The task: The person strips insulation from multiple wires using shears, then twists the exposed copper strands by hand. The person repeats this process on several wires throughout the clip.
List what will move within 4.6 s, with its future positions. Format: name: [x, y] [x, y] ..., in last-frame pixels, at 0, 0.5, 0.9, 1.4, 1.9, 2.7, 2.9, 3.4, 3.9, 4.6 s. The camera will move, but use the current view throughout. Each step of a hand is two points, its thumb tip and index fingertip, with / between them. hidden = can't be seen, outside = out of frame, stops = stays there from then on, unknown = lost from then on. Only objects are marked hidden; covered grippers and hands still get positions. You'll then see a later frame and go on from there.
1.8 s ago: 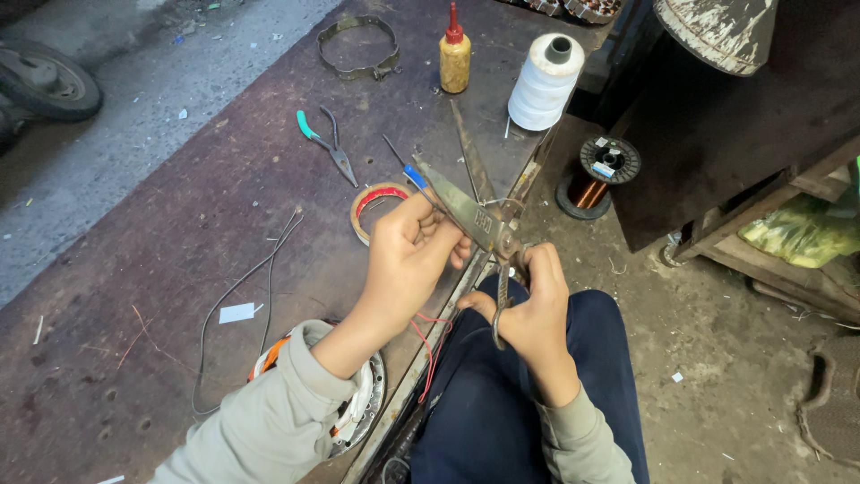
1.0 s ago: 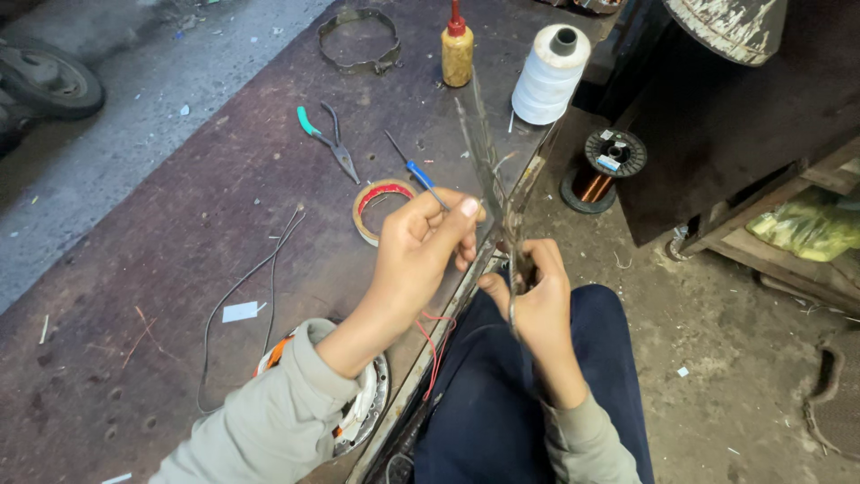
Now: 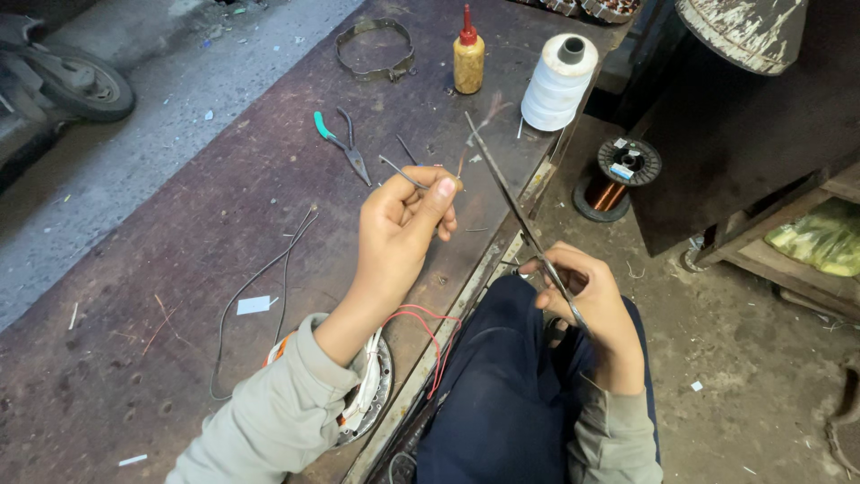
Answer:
large metal shears: [528, 235] [522, 235] [698, 235] [559, 232] [479, 258] [492, 262] [490, 249] [481, 246] [488, 243] [491, 251]
short gray wire with copper strands: [449, 186] [444, 181] [455, 213] [429, 187] [387, 169] [356, 160] [390, 172] [446, 209] [445, 207] [455, 212]
left hand: [447, 186]/[457, 187] [444, 183]/[450, 185] [478, 213]/[480, 213] [438, 189]/[448, 179] [399, 168]/[403, 150] [362, 152]/[367, 146] [397, 171]/[401, 164] [451, 213]/[455, 202] [448, 215]/[449, 202] [452, 219]/[460, 214]
right hand: [528, 305]/[525, 270] [509, 285]/[518, 270] [733, 240]/[655, 239] [550, 284]/[536, 245] [482, 321]/[486, 267] [502, 319]/[508, 265] [493, 311]/[508, 261] [464, 309]/[479, 268] [460, 297]/[509, 282] [461, 323]/[503, 269]

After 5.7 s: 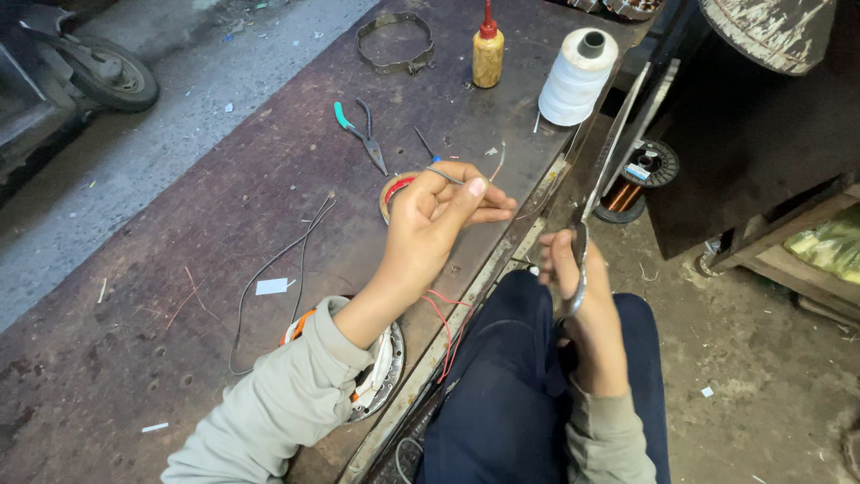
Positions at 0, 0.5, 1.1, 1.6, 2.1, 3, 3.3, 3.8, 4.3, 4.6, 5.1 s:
large metal shears: [587, 208] [530, 183] [469, 162] stops
short gray wire with copper strands: [473, 184] [476, 187] [476, 190] [483, 207] [465, 192] [399, 148] [434, 168] [461, 191] [512, 228] [505, 235] [496, 220]
left hand: [475, 185]/[484, 181] [480, 188]/[470, 186] [480, 196]/[477, 182] [483, 206]/[485, 207] [463, 196]/[461, 190] [407, 141]/[407, 146] [444, 168]/[442, 164] [472, 193]/[471, 184] [505, 231]/[506, 221] [507, 238]/[509, 227] [497, 226]/[499, 215]
right hand: [552, 238]/[544, 245] [516, 228]/[545, 232] [527, 164]/[501, 190] [502, 223]/[495, 252] [518, 232]/[526, 220] [439, 338]/[449, 339] [532, 277]/[548, 278] [540, 255]/[558, 219] [524, 232]/[533, 235] [526, 251]/[530, 252] [579, 247]/[577, 259]

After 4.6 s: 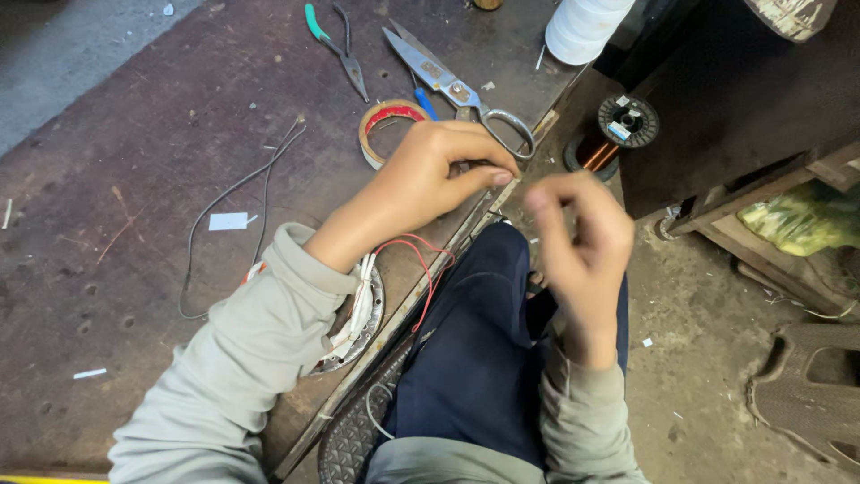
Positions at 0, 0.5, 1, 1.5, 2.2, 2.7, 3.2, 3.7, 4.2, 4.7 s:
short gray wire with copper strands: [503, 173] [494, 155] [501, 154] [521, 165] [520, 189] [526, 200] [517, 214] [518, 205] stops
left hand: [505, 177]/[508, 164] [495, 162]/[498, 150] [500, 141]/[503, 163] [520, 171]/[515, 172] [520, 194]/[515, 188] [527, 203]/[528, 191] [522, 210]/[518, 198] [521, 212]/[519, 199] [520, 210]/[516, 195] [521, 200]/[514, 188]
right hand: [526, 192]/[529, 194] [582, 192]/[576, 205] [514, 185]/[508, 169] [533, 179]/[533, 165] [508, 203]/[526, 166] [514, 228]/[514, 224] [498, 239]/[522, 235] [519, 232]/[520, 189] [519, 231]/[554, 177] [528, 234]/[560, 171]

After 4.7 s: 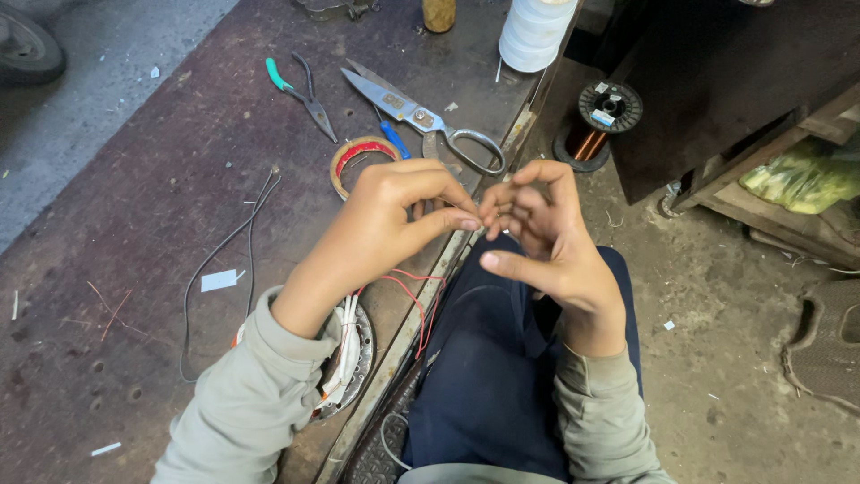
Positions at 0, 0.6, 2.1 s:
short gray wire with copper strands: [480, 222] [482, 217] [471, 206]
left hand: [475, 223]/[468, 211] [475, 221]/[469, 211] [465, 210]/[454, 197]
right hand: [492, 253]/[515, 185] [501, 224]/[498, 184] [520, 213]/[517, 175]

